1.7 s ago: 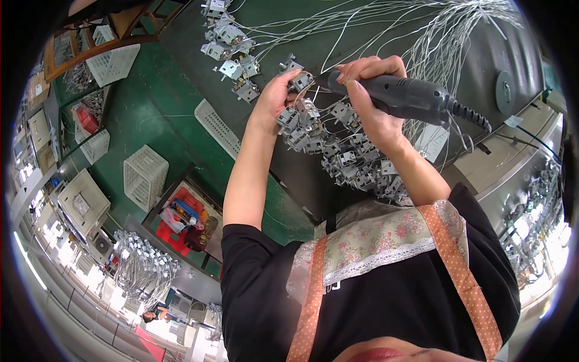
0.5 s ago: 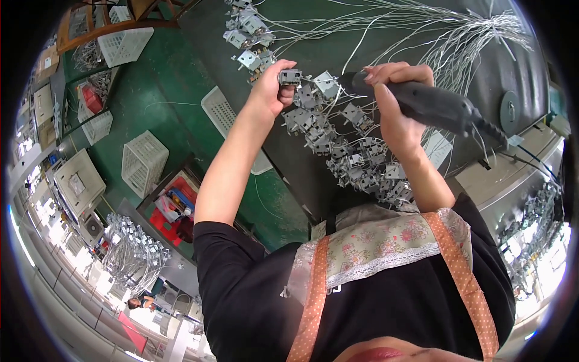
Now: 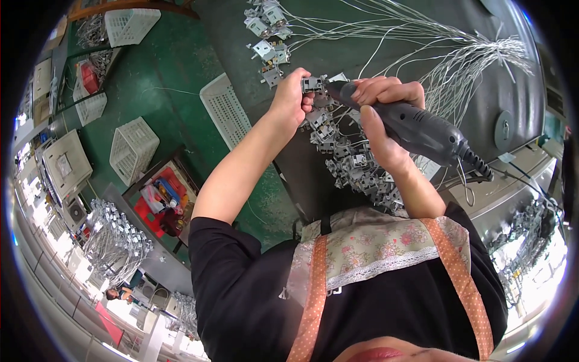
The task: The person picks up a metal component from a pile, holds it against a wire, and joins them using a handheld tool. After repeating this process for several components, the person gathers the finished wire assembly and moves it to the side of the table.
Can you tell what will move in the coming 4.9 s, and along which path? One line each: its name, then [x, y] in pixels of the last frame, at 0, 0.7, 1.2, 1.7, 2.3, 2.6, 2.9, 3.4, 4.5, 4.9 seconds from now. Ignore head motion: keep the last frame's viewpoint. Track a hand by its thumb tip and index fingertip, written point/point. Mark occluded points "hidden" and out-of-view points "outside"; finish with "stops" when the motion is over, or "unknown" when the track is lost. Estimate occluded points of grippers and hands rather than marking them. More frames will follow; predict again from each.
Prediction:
dark gray electric screwdriver: [407, 127] [403, 127] [404, 76] [353, 80] [384, 52] [344, 74] [355, 88] [353, 91] [348, 83] [371, 84]
wired metal component: [312, 84] [316, 85] [326, 106] hidden hidden hidden hidden hidden hidden hidden
wired metal component: [272, 76] [272, 76] [272, 76] [281, 81] [295, 87] [291, 90] [290, 90] [288, 93] [288, 107] hidden
wired metal component: hidden hidden hidden hidden hidden [282, 59] [282, 59] [282, 59] [281, 56] [291, 82]
left hand: [307, 71]/[307, 81] [307, 72]/[309, 82] [316, 94]/[319, 90] [295, 85]/[274, 78] [308, 89]/[296, 78] [305, 92]/[292, 80] [304, 93]/[293, 80] [299, 98]/[292, 82] [296, 59]/[295, 64] [298, 94]/[295, 78]
right hand: [359, 111]/[385, 98] [352, 112]/[378, 99] [357, 59]/[374, 55] [321, 79]/[334, 71] [329, 47]/[345, 39] [303, 77]/[317, 64] [312, 88]/[326, 74] [307, 92]/[324, 77] [314, 85]/[328, 74] [329, 79]/[346, 68]

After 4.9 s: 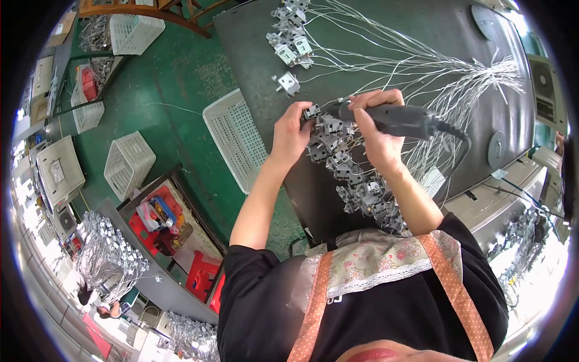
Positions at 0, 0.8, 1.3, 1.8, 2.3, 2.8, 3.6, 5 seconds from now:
dark gray electric screwdriver: [391, 119] [383, 116] [372, 101] [383, 106] [387, 117] [389, 103] [383, 101] [412, 103]
wired metal component: [288, 83] [288, 83] [288, 83] [299, 91] [301, 99] [300, 94] [323, 101] hidden
wired metal component: hidden hidden hidden [284, 56] [284, 56] [284, 56] [298, 73] [305, 104]
left hand: [312, 122]/[310, 106] [310, 121]/[310, 106] [302, 114]/[294, 102] [292, 75]/[288, 82] [295, 89]/[301, 96] [290, 81]/[294, 87] [308, 82]/[284, 62] [306, 118]/[311, 107]
right hand: [352, 113]/[369, 104] [345, 111]/[360, 102] [337, 98]/[352, 89] [344, 99]/[364, 89] [347, 108]/[366, 96] [351, 94]/[369, 87] [349, 95]/[363, 89] [369, 94]/[388, 85]

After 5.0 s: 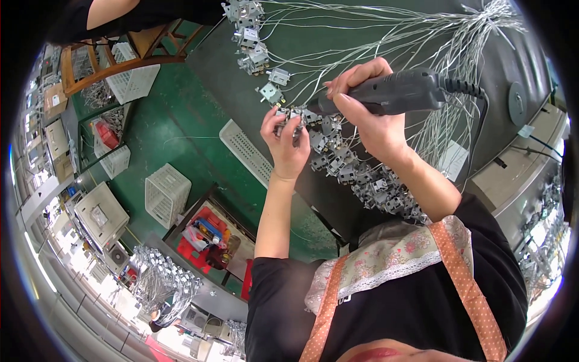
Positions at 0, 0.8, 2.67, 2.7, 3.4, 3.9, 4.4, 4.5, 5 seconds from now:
dark gray electric screwdriver: [387, 94] [377, 81] [358, 71] [358, 72] [353, 81] [349, 92] [398, 80] [390, 75] [381, 78]
wired metal component: [293, 118] [291, 117] [283, 116] [282, 117] [280, 104] stops
wired metal component: [280, 77] [280, 77] [280, 77] [280, 77] [280, 77] [279, 84] [290, 99] stops
left hand: [301, 129]/[298, 119] [302, 129]/[306, 123] [302, 130]/[304, 122] [302, 129]/[302, 121] [267, 83]/[269, 75] [282, 74]/[274, 95] [292, 113]/[284, 94] stops
right hand: [336, 100]/[353, 83] [335, 90]/[346, 79] [314, 83]/[324, 72] [315, 82]/[325, 70] [316, 91]/[327, 82] [313, 100]/[325, 91] [348, 76]/[365, 63] [341, 75]/[359, 62] [332, 81]/[347, 68]

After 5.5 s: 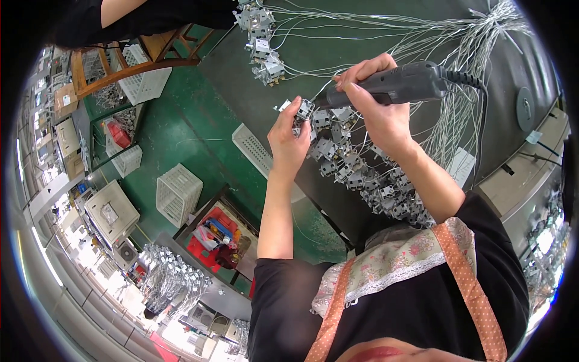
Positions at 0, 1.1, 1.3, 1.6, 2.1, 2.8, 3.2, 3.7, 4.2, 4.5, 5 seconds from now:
dark gray electric screwdriver: [389, 86] [389, 79] [393, 78] [397, 78] [407, 80] [411, 89] [401, 88] [396, 99] [381, 93] [381, 92] [374, 106]
wired metal component: [304, 109] [291, 90] [291, 90] [291, 90] [291, 90] [291, 90] [291, 90] hidden hidden hidden hidden
wired metal component: [273, 67] [273, 67] [268, 68] [268, 65] [272, 66] [272, 71] [275, 93] [281, 101] stops
left hand: [306, 123]/[299, 103] [282, 98]/[272, 89] [265, 81]/[271, 58] [268, 77]/[283, 61] [263, 81]/[274, 57] [264, 65]/[255, 72] [281, 72]/[281, 83] [275, 82]/[282, 91] [277, 86]/[285, 94] stops
right hand: [344, 87]/[357, 77] [350, 79]/[362, 72] [355, 79]/[366, 72] [361, 80]/[374, 70] [370, 79]/[383, 69] [369, 90]/[383, 79] [361, 91]/[375, 80] [346, 98]/[368, 81] [333, 91]/[352, 75] [330, 88]/[350, 74] [322, 109]/[344, 91]

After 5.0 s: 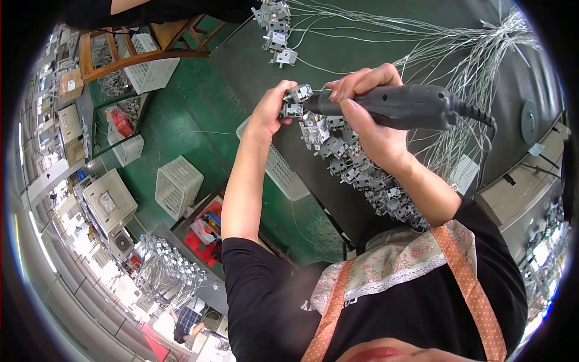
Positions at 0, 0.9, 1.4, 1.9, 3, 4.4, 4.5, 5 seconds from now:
dark gray electric screwdriver: [391, 106] [380, 103] [395, 89] [413, 88] [403, 71] [405, 72] [411, 73] [393, 81]
wired metal component: [297, 100] [298, 101] [292, 80] [292, 80] hidden hidden hidden hidden
wired metal component: [286, 57] [286, 57] [286, 57] [289, 52] [297, 73] [294, 71] [294, 71] hidden
wired metal component: hidden hidden hidden hidden [273, 44] [277, 45] [281, 47] [295, 81]
left hand: [291, 80]/[300, 88] [292, 81]/[300, 90] [287, 67]/[265, 63] [281, 42]/[276, 52] [289, 63]/[291, 73] [261, 54]/[275, 31] [269, 54]/[280, 37] [300, 88]/[291, 75]
right hand: [340, 105]/[362, 89] [330, 104]/[349, 91] [355, 87]/[370, 75] [366, 80]/[387, 69] [354, 60]/[376, 51] [366, 62]/[383, 53] [366, 61]/[384, 51] [342, 73]/[366, 60]

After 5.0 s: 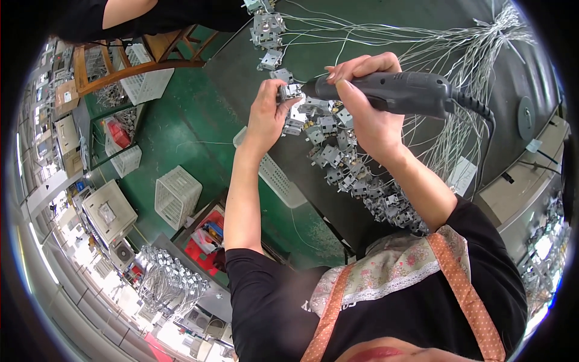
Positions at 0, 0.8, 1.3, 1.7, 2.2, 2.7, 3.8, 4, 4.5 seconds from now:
dark gray electric screwdriver: [387, 92] [388, 97] [387, 91] [385, 80] [359, 44] [377, 9] [365, 60] [358, 62] [368, 42]
wired metal component: [271, 60] [271, 60] [271, 60] [271, 60] [271, 60] [270, 50] [283, 83] [285, 84] [284, 90]
left hand: [294, 98]/[285, 86] [297, 96]/[284, 87] [298, 98]/[286, 87] [299, 100]/[288, 89] [283, 89]/[272, 75] [283, 52]/[264, 45] [298, 86]/[283, 74] [299, 88]/[284, 76] [299, 94]/[287, 84]
right hand: [335, 86]/[359, 71] [340, 88]/[361, 76] [338, 85]/[357, 73] [340, 76]/[358, 66] [320, 45]/[331, 39] [313, 4]/outside [304, 67]/[323, 46] [302, 70]/[317, 51] [321, 44]/[335, 30]

